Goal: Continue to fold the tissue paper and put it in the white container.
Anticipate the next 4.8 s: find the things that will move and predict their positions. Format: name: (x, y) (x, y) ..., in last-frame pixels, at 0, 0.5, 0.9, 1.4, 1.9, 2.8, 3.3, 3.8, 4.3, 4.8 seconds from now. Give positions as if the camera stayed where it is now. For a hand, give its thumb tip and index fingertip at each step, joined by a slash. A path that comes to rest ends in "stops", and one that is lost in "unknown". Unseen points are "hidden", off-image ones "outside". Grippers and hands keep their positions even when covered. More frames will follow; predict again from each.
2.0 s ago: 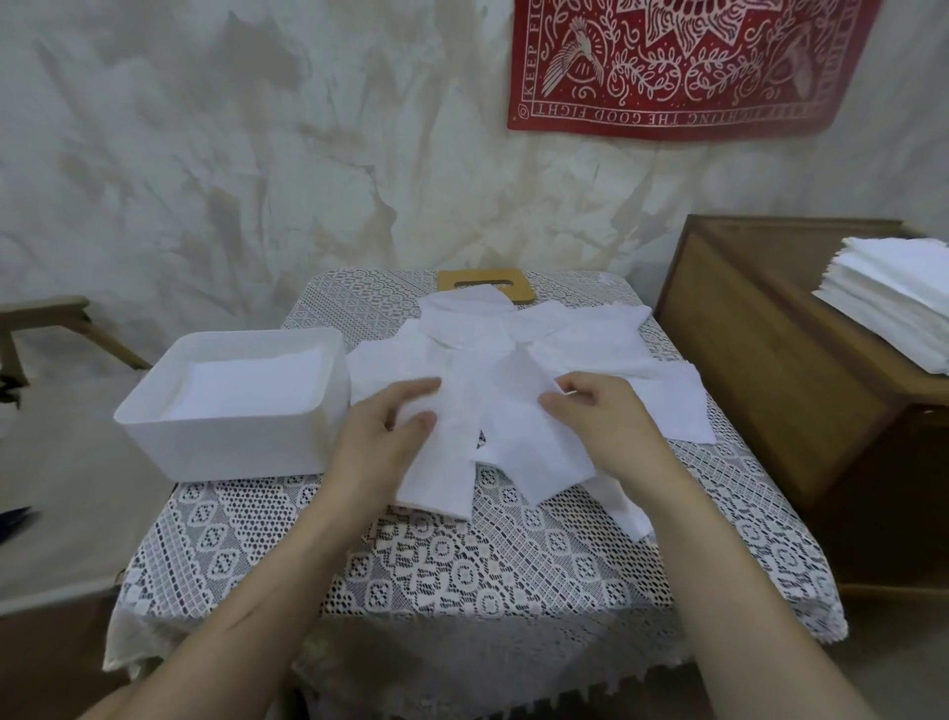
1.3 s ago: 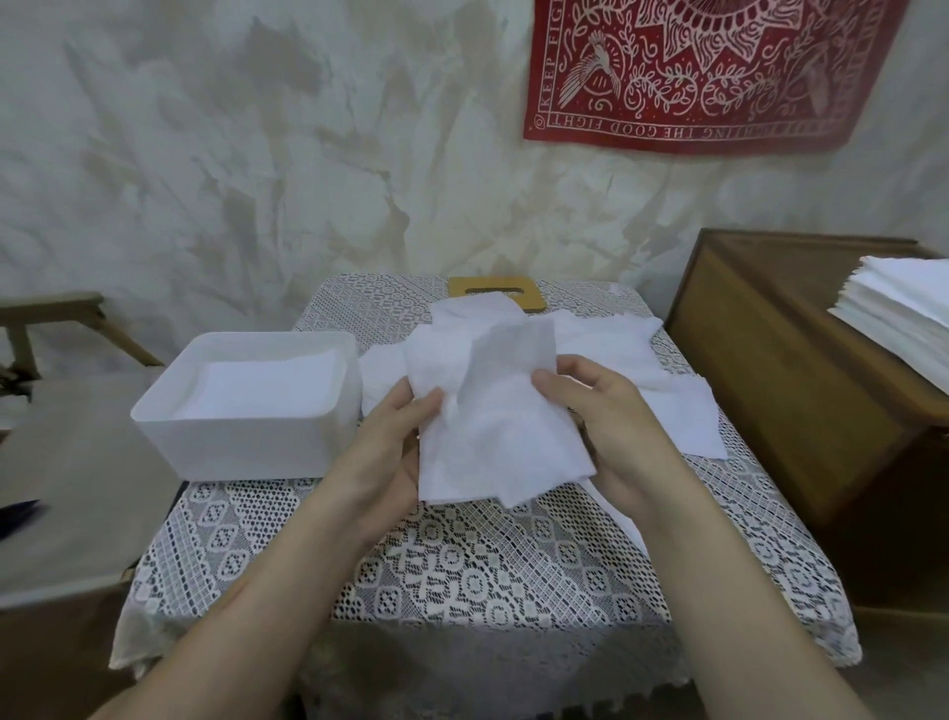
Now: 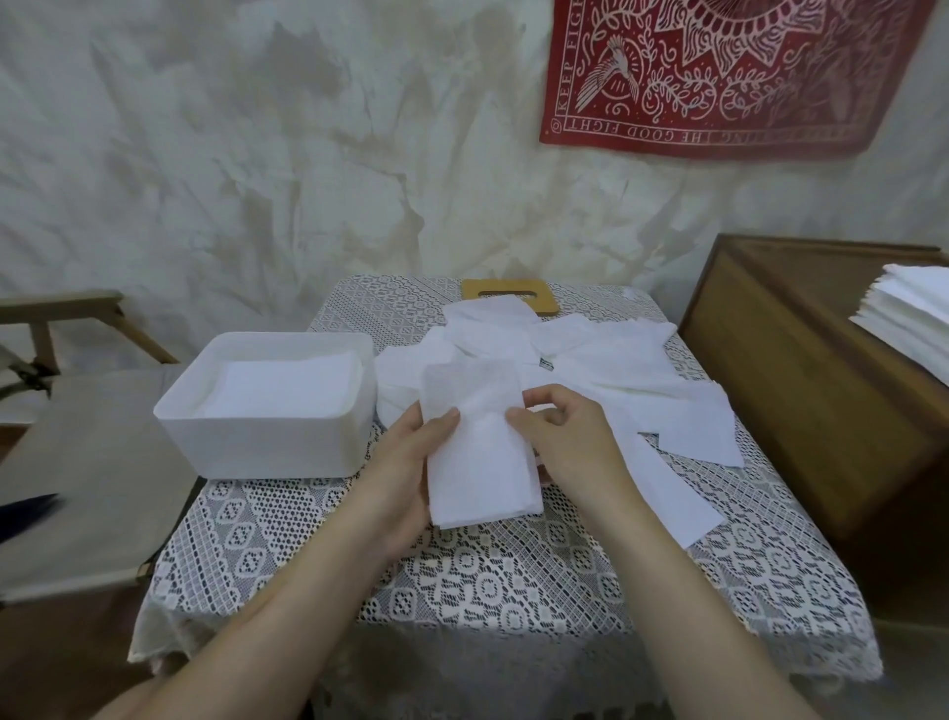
stack of folded white tissues: (479, 444) (474, 439) (458, 434) (459, 436) (454, 434) (451, 435) (448, 451) stops
white tissue sheet: hidden hidden (550, 404) (550, 404) (533, 396) (530, 413) (526, 413) (523, 426) (516, 421) (504, 424)
left hand: (461, 411)/(468, 394) (458, 409)/(467, 399) (446, 408)/(454, 400) (444, 411)/(450, 405) (440, 408)/(451, 403) (433, 409)/(444, 407) (436, 430)/(427, 392) (438, 419)/(429, 360) (445, 417)/(462, 400) (461, 404)/(458, 397)
right hand: (510, 407)/(511, 404) (503, 416)/(500, 430) (585, 421)/(588, 435) (560, 442)/(560, 416) (551, 418)/(542, 404) (544, 430)/(541, 429) (558, 418)/(549, 418) (536, 447)/(537, 459) (551, 454)/(546, 457) (525, 457)/(520, 457)

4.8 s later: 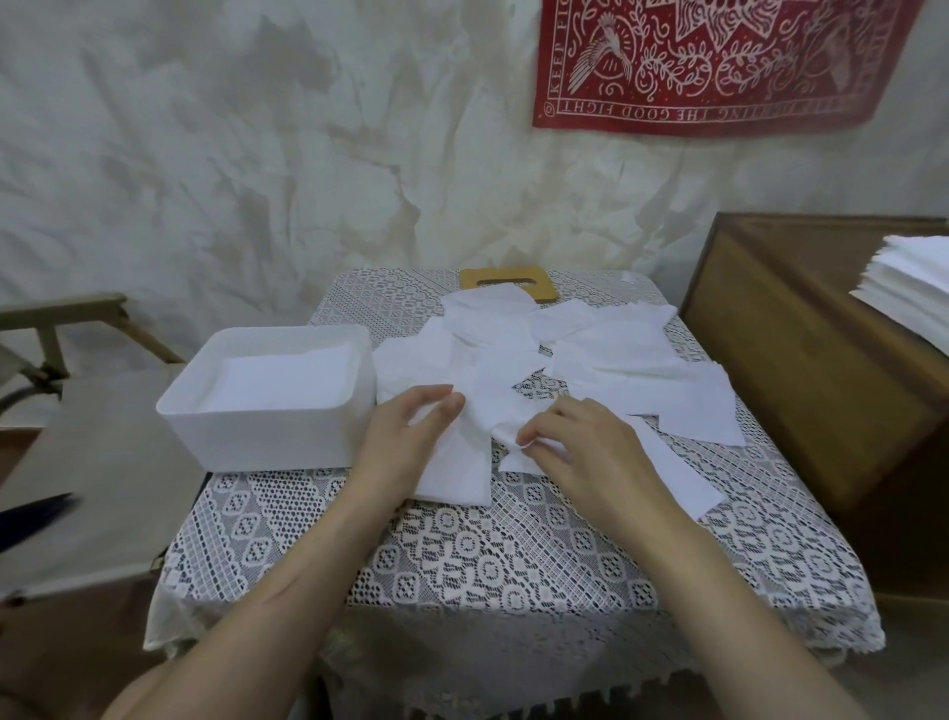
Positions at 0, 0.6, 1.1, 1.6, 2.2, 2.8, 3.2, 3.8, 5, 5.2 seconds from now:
stack of folded white tissues: (452, 442) (450, 436) (458, 425) (457, 423) (451, 414) (448, 412) (446, 410) (449, 407) (464, 415) (469, 423)
white tissue sheet: (501, 410) (509, 413) (518, 387) (527, 381) (510, 475) (511, 478) (502, 478) (498, 480) (565, 379) (537, 387)
left hand: (459, 392)/(456, 385) (447, 388)/(445, 393) (448, 374)/(451, 382) (446, 375)/(453, 375) (431, 388)/(446, 368) (464, 431)/(461, 380) (460, 420)/(453, 367) (455, 413)/(448, 362) (470, 386)/(430, 360) (469, 408)/(478, 396)
right hand: (524, 442)/(518, 442) (546, 403)/(574, 455) (579, 373)/(581, 407) (574, 403)/(569, 400) (585, 453)/(570, 458) (561, 491)/(559, 498) (560, 482)/(559, 493) (517, 450)/(519, 454) (590, 364)/(586, 360) (557, 383)/(548, 372)

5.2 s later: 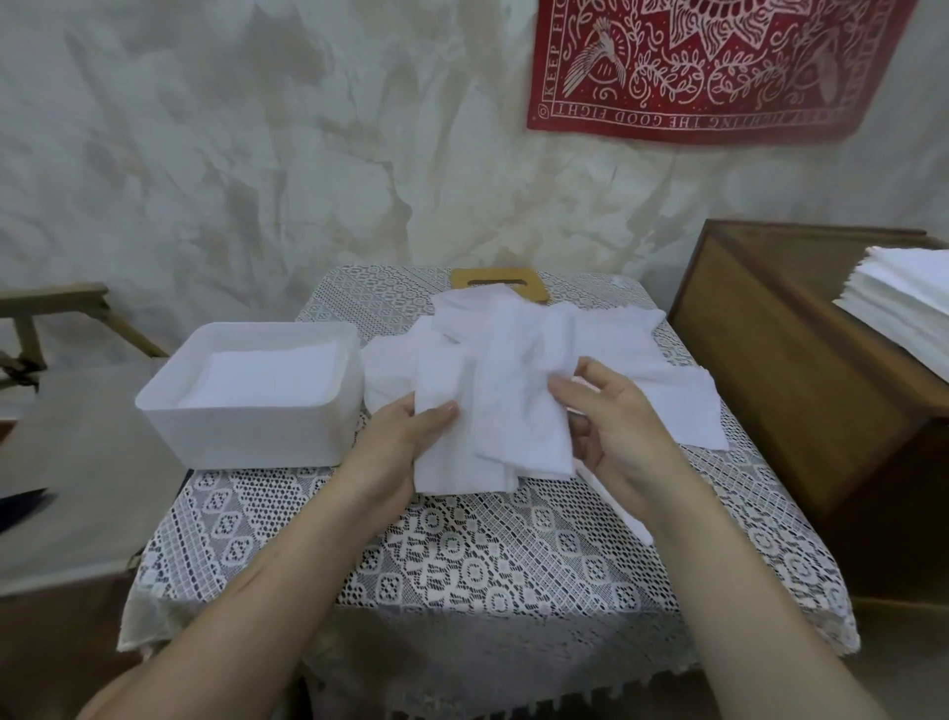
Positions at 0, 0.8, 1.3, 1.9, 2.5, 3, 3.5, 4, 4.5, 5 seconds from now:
stack of folded white tissues: (457, 423) (477, 426) (472, 428) (445, 420) (436, 411) (459, 424) (466, 436) (487, 432) stops
white tissue sheet: (525, 389) (479, 426) (472, 428) hidden hidden hidden hidden hidden hidden hidden
white tissue sheet: hidden hidden hidden (537, 446) (537, 409) (557, 442) (509, 407) (497, 426) (480, 430) (482, 433)
left hand: (457, 409)/(466, 396) (460, 394)/(477, 391) (467, 407)/(469, 398) (430, 399)/(439, 392) (422, 394)/(430, 388) (444, 404)/(453, 394) (449, 398)/(463, 391) (450, 391)/(464, 390) (460, 401)/(469, 396) (474, 417)/(474, 401)
right hand: (545, 385)/(536, 374) (491, 400)/(490, 400) (492, 411)/(489, 411) (558, 424)/(555, 405) (559, 404)/(556, 386) (566, 420)/(580, 447) (533, 386)/(531, 388) (519, 403)/(511, 412) (494, 400)/(509, 404) (524, 408)/(522, 432)

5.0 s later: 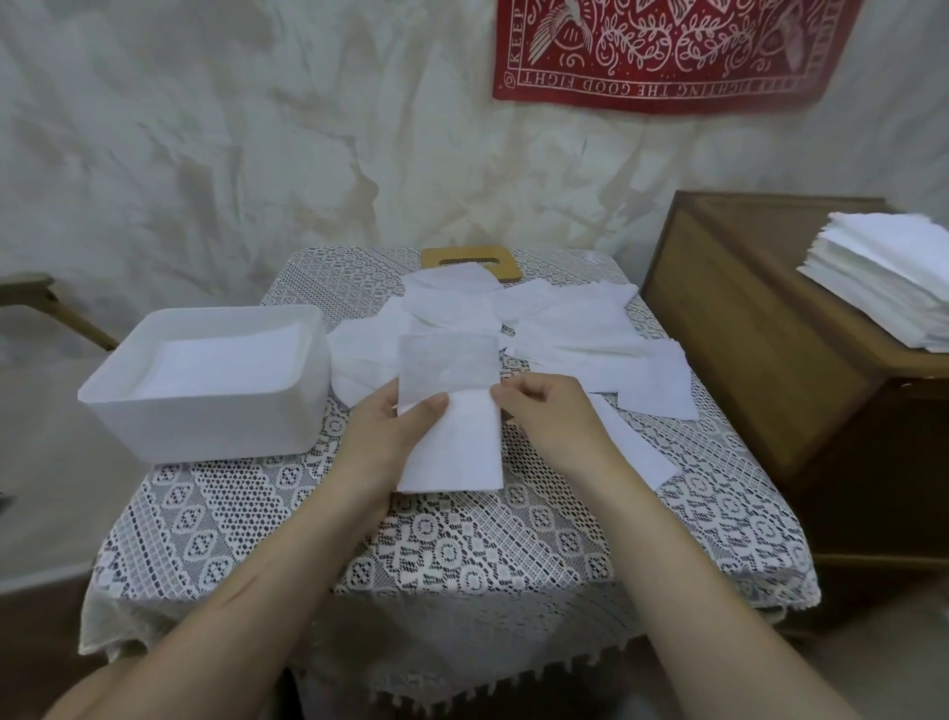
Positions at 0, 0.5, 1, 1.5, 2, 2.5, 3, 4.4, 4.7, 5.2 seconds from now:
stack of folded white tissues: (451, 413) (442, 408) (428, 403) (428, 413) (447, 415) (446, 416) (449, 445) (470, 415) stops
white tissue sheet: (627, 445) (593, 444) (533, 433) (463, 417) (468, 416) (442, 415) (445, 444) hidden hidden hidden
left hand: (444, 397)/(444, 381) (433, 386)/(436, 378) (410, 376)/(418, 363) (414, 375)/(432, 367) (402, 374)/(424, 370) (413, 369)/(432, 375) (448, 410)/(459, 390) (442, 403)/(428, 363) (455, 419)/(425, 346) (453, 415)/(417, 345)
right hand: (495, 385)/(494, 410) (588, 399)/(603, 401) (549, 373)/(552, 374) (497, 360)/(505, 361) (499, 376)/(504, 385) (471, 378)/(474, 386) (479, 381)/(480, 371) (513, 407)/(496, 385) (508, 413)/(498, 391) (504, 417)/(497, 401)

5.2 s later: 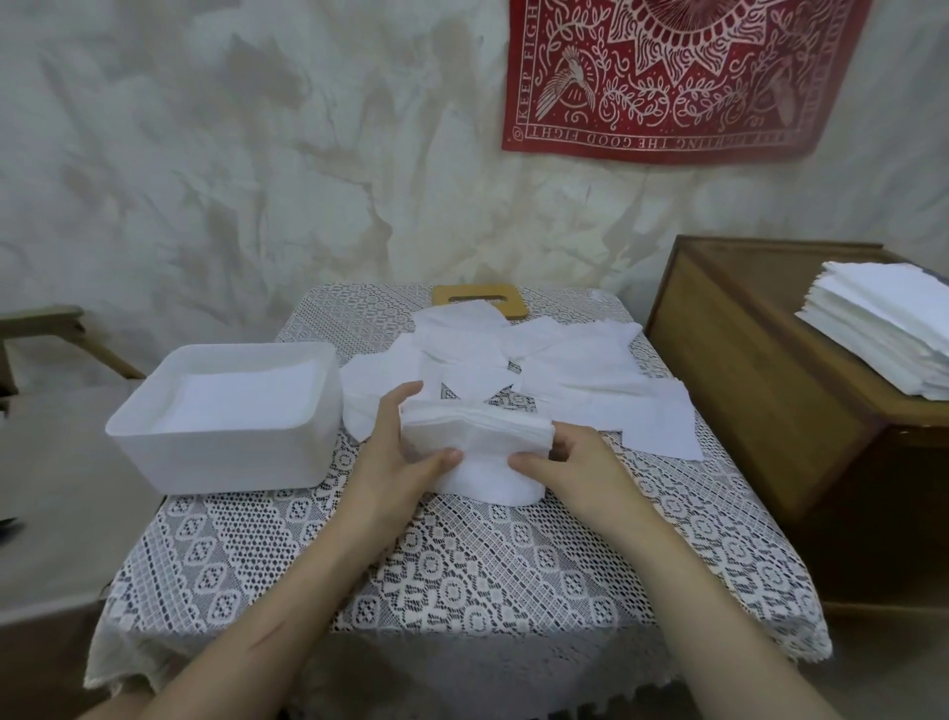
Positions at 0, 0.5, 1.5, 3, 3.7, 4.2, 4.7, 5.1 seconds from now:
stack of folded white tissues: (480, 451) (422, 384) (239, 392) (260, 405) stops
white tissue sheet: (587, 408) (587, 408) (587, 408) (587, 408) (560, 403) (480, 442) (462, 438) (460, 449)
left hand: (459, 453)/(427, 383) (386, 369)/(391, 363) (175, 379)/(162, 333) (440, 431)/(447, 423) (478, 420)/(484, 419) (449, 452)/(452, 427) (445, 451)/(445, 454) (448, 451)/(442, 458)
right hand: (510, 455)/(503, 439) (482, 359)/(490, 337) (287, 387)/(282, 392) (513, 431)/(509, 418) (569, 384)/(563, 386) (504, 452)/(493, 450) (465, 460)/(469, 437) (478, 443)/(473, 450)

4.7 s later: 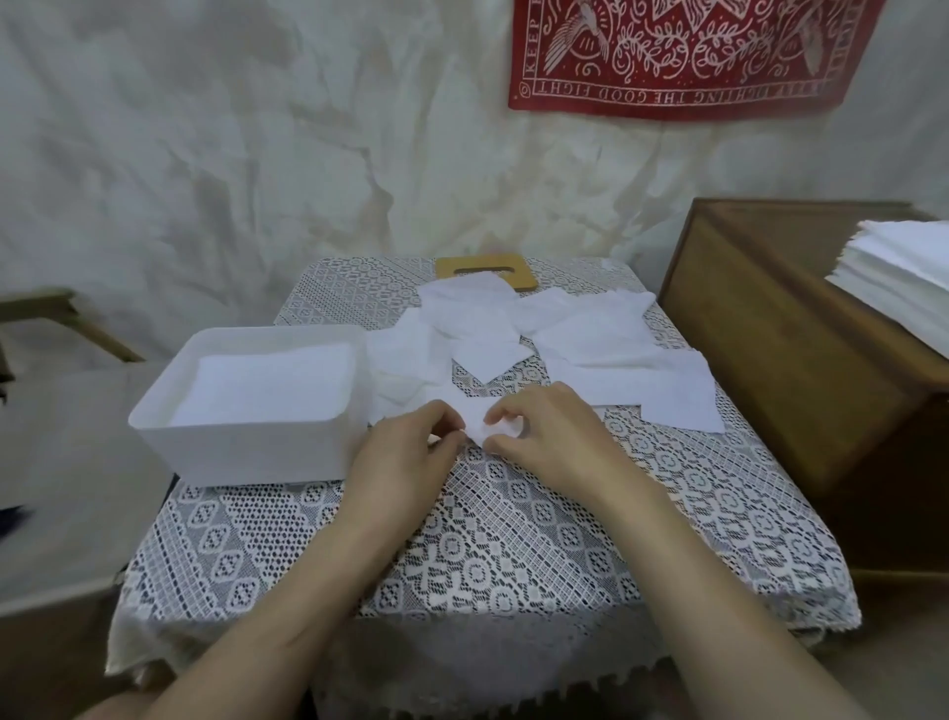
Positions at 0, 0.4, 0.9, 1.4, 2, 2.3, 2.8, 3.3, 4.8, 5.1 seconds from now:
white tissue sheet: (477, 416) (477, 427) (483, 444) (493, 429) (477, 421) (479, 422) (480, 427) (474, 427) (445, 428) (442, 425)
white tissue sheet: (596, 383) (596, 383) (596, 383) (596, 383) (596, 383) (601, 390) (594, 395) (581, 407) (522, 430) (524, 425)
left hand: (461, 429)/(461, 432) (464, 429)/(458, 437) (464, 411)/(464, 424) (466, 405)/(473, 400) (455, 404)/(466, 392) (458, 407)/(470, 390) (459, 408)/(473, 393) (452, 406)/(468, 398) (448, 400)/(465, 387) (443, 395)/(462, 379)
right hand: (482, 438)/(485, 414) (496, 420)/(490, 427) (489, 427)/(497, 410) (521, 391)/(521, 400) (574, 398)/(574, 393) (569, 417)/(574, 410) (575, 397)/(577, 393) (550, 385)/(551, 392) (497, 387)/(501, 378) (514, 389)/(514, 404)

